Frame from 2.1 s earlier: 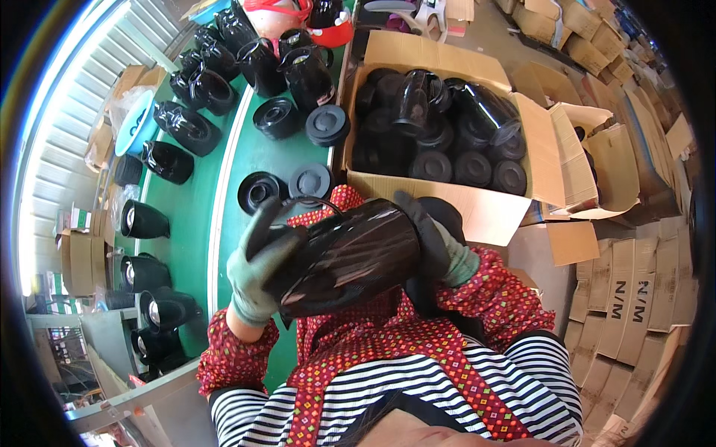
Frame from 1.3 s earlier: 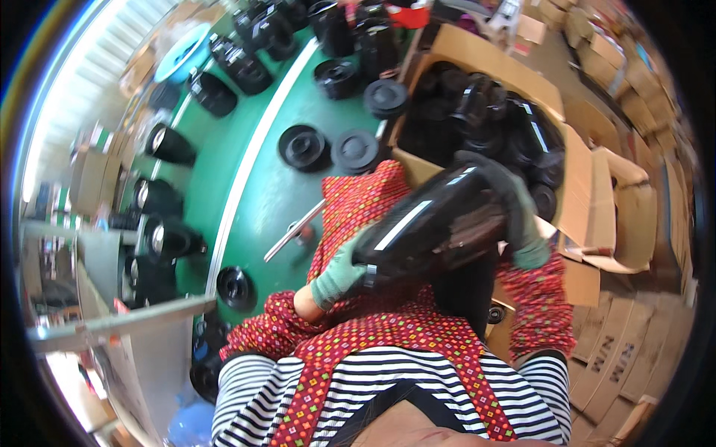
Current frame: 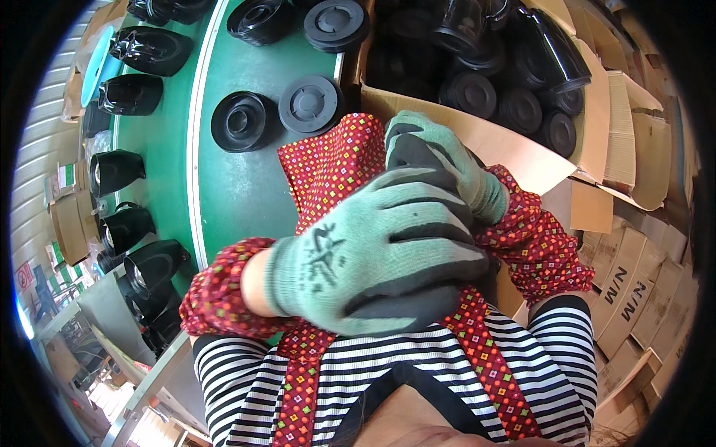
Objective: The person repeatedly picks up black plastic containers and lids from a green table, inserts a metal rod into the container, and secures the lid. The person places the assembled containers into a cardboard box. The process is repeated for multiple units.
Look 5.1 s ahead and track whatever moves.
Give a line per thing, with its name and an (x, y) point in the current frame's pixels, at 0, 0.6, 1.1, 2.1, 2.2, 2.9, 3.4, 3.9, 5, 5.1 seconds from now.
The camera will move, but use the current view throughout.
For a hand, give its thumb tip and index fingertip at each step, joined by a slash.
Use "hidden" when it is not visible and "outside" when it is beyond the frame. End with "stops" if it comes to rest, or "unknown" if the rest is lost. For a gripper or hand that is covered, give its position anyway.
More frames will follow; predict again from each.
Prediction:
black plastic jug: (447, 240) (378, 243) (414, 277) (409, 276) (409, 276) (393, 267) (202, 199) (138, 109) (143, 96) (143, 96)
black plastic jug: (116, 172) (116, 172) (116, 172) (116, 172) (116, 172) (116, 172) (116, 172) (116, 172) (234, 176) (241, 181)
metal T-handle socket wrench: hidden (397, 197) (399, 202) (409, 196) (412, 190) (275, 233) (245, 269) stops
left hand: (431, 303)/(476, 259) (477, 305)/(498, 254) (370, 225)/(388, 173) (411, 168)/(428, 137) (390, 173)/(404, 137) (282, 254)/(253, 233) (218, 276)/(229, 244) (141, 109)/(151, 109) (215, 264)/(194, 255) (227, 272)/(205, 263)
right hand: (404, 178)/(390, 139) (385, 202)/(389, 191) (415, 221)/(405, 166) (441, 201)/(434, 150) (440, 192)/(433, 146) (416, 233)/(412, 190) (287, 107)/(267, 109) (279, 182)/(270, 154) (202, 201)/(196, 145) (205, 207)/(204, 157)

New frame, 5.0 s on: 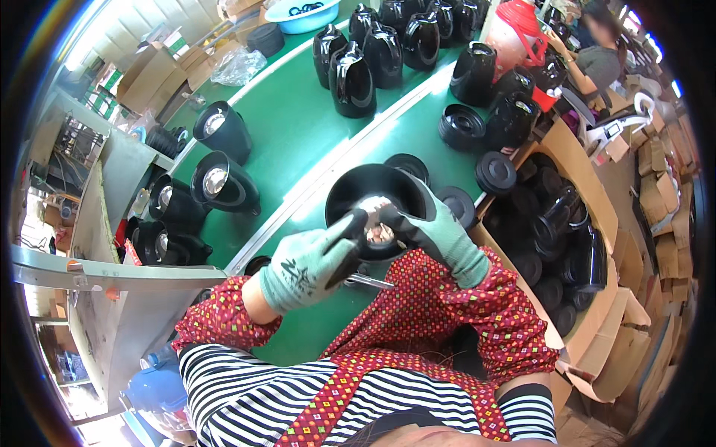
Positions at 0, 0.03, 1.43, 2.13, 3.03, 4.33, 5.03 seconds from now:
black plastic jug: (378, 210) (384, 219) (404, 280) (434, 298) (425, 301) (450, 298) (501, 338)
round black plastic lid: (454, 207) (454, 207) (471, 277) (514, 321) (509, 337) (527, 339) (540, 316)
left hand: (343, 257)/(347, 237) (348, 271)/(353, 251) (385, 278)/(396, 264) (416, 298)/(409, 261) (409, 310)/(412, 265) (450, 316)/(465, 264) (477, 393)/(526, 346)
right hand: (387, 211)/(401, 171) (393, 218)/(400, 184) (460, 308)/(485, 234) (530, 309)/(516, 264) (527, 319)/(502, 279) (524, 362)/(545, 303) (495, 341)/(507, 305)

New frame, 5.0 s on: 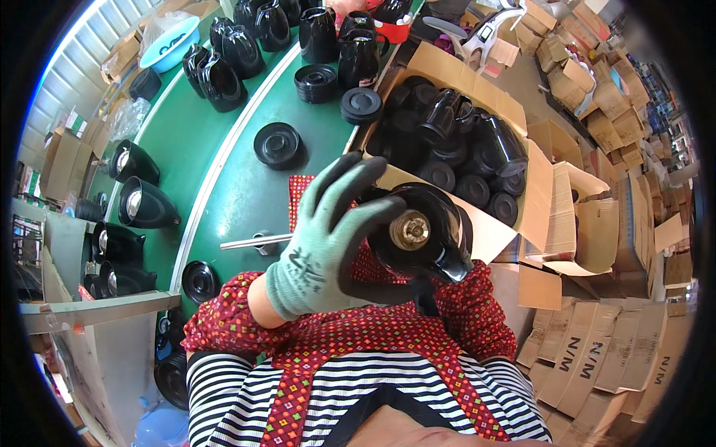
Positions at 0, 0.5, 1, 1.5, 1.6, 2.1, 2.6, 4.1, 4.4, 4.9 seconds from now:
black plastic jug: (416, 232) (415, 234) (387, 257) (395, 233) (397, 241) (367, 222) (406, 254) (395, 247) stops
metal T-handle socket wrench: (262, 241) (262, 241) (268, 233) (395, 156) (416, 150) (406, 172) (398, 172) (405, 185) (297, 190) (305, 204)
round black plastic lid: (449, 194) (454, 190) (386, 222) (392, 223) (391, 228) (368, 218) (406, 240) (392, 228) (389, 223) (395, 214)
left hand: (397, 283)/(398, 197) (365, 307)/(371, 275) (249, 253)/(254, 226) (358, 213)/(378, 166) (385, 195)/(403, 161) (462, 244)/(457, 218) (359, 208)/(372, 224) (376, 204)/(391, 185) (278, 206)/(279, 190) (287, 226)/(282, 205)
right hand: (405, 233)/(400, 195) (452, 197)/(445, 188) (391, 227)/(384, 220) (381, 188)/(370, 162) (388, 191)/(380, 169) (365, 207)/(358, 189) (390, 235)/(387, 201) (404, 213)/(415, 175) (398, 265)/(402, 210) (415, 193)/(403, 160)

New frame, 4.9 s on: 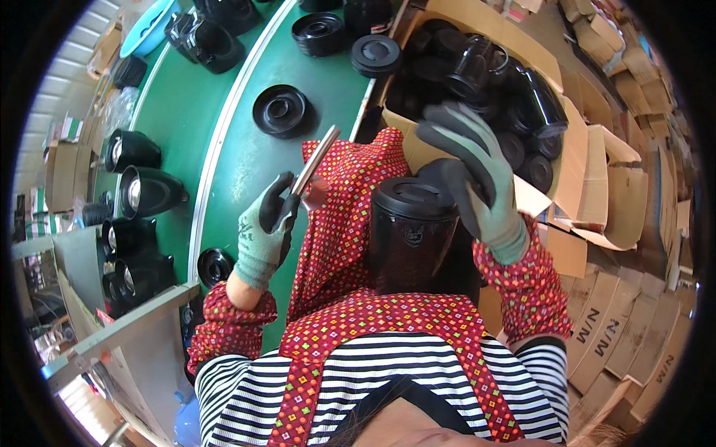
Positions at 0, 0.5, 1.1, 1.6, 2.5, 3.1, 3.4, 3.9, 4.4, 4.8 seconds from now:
black plastic jug: (412, 238) (411, 241) (405, 215) (399, 189) (431, 186) (413, 243) (395, 155) (181, 75) (178, 68) (178, 68)
metal T-handle socket wrench: (312, 177) (421, 155) (417, 178) (415, 193) (417, 142) (253, 219) (260, 245) stops
round black plastic lid: (415, 198) (413, 212) (408, 196) (403, 179) (429, 170) (414, 204) (424, 67) hidden hidden hidden
left hand: (296, 201)/(288, 176) (380, 195)/(416, 110) (494, 228)/(503, 187) (475, 276)/(493, 250) (381, 132)/(381, 156) (302, 232)/(300, 219) (335, 257)/(299, 190) (180, 91)/(183, 92) (187, 106)/(152, 110) (161, 196)/(147, 200)
right hand: (440, 171)/(425, 130) (407, 134)/(397, 110) (396, 177)/(382, 153) (401, 193)/(389, 172) (439, 146)/(427, 120) (427, 232)/(438, 191) (471, 92)/(426, 88) (325, 169)/(317, 141) (321, 171)/(312, 155) (310, 168)/(305, 152)

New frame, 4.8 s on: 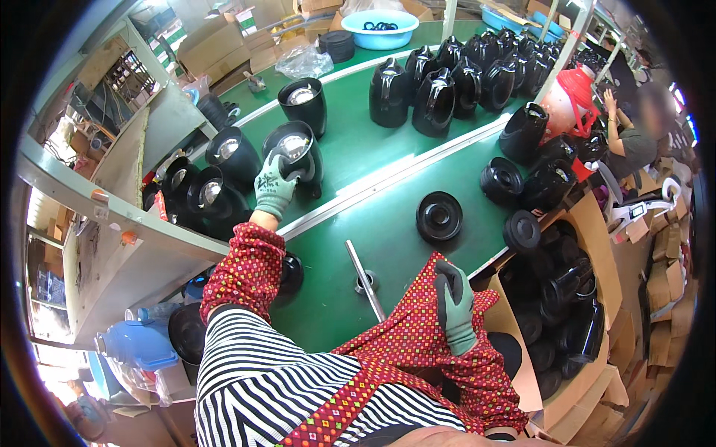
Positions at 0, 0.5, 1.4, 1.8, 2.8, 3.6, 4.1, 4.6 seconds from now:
black plastic jug: (294, 155) (433, 257) (350, 254) (329, 227) (460, 355) (454, 358) (472, 362) (454, 371)
round black plastic lid: (440, 217) (440, 217) (440, 217) (442, 223) hidden (507, 387) (511, 378) (485, 403)
left hand: (302, 173)/(288, 162) (394, 299)/(405, 283) (350, 259)/(349, 230) (347, 244)/(366, 231) (449, 356)/(463, 336) (426, 348)/(439, 329) (443, 350)/(455, 316) (441, 351)/(464, 334)
right hand: (440, 279)/(444, 264) (459, 267)/(445, 248) (450, 229)/(474, 220) (460, 218)/(467, 213) (506, 380)/(498, 347) (498, 409)/(530, 354) (538, 359)/(524, 328) (455, 422)/(514, 380)

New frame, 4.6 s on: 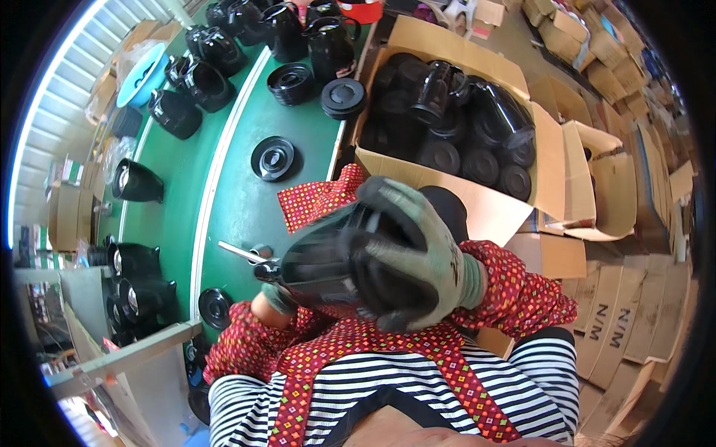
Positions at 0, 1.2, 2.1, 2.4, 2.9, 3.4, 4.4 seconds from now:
black plastic jug: (336, 259) (344, 236) (351, 257) (326, 243) (351, 245) (402, 242) (391, 276)
round black plastic lid: (392, 263) (420, 224) (424, 250) (400, 240) (422, 236) (410, 237) (385, 238)
left hand: (329, 252)/(345, 219) (313, 249)/(297, 207) (320, 252)/(330, 215) (306, 238)/(317, 209) (310, 234)/(311, 204) (375, 316)/(368, 241) (240, 264)/(245, 239)
right hand: (381, 305)/(363, 219) (422, 204)/(391, 178) (422, 216)/(387, 212) (418, 287)/(410, 192) (424, 205)/(386, 193) (400, 244)/(369, 208) (390, 236)/(382, 230)

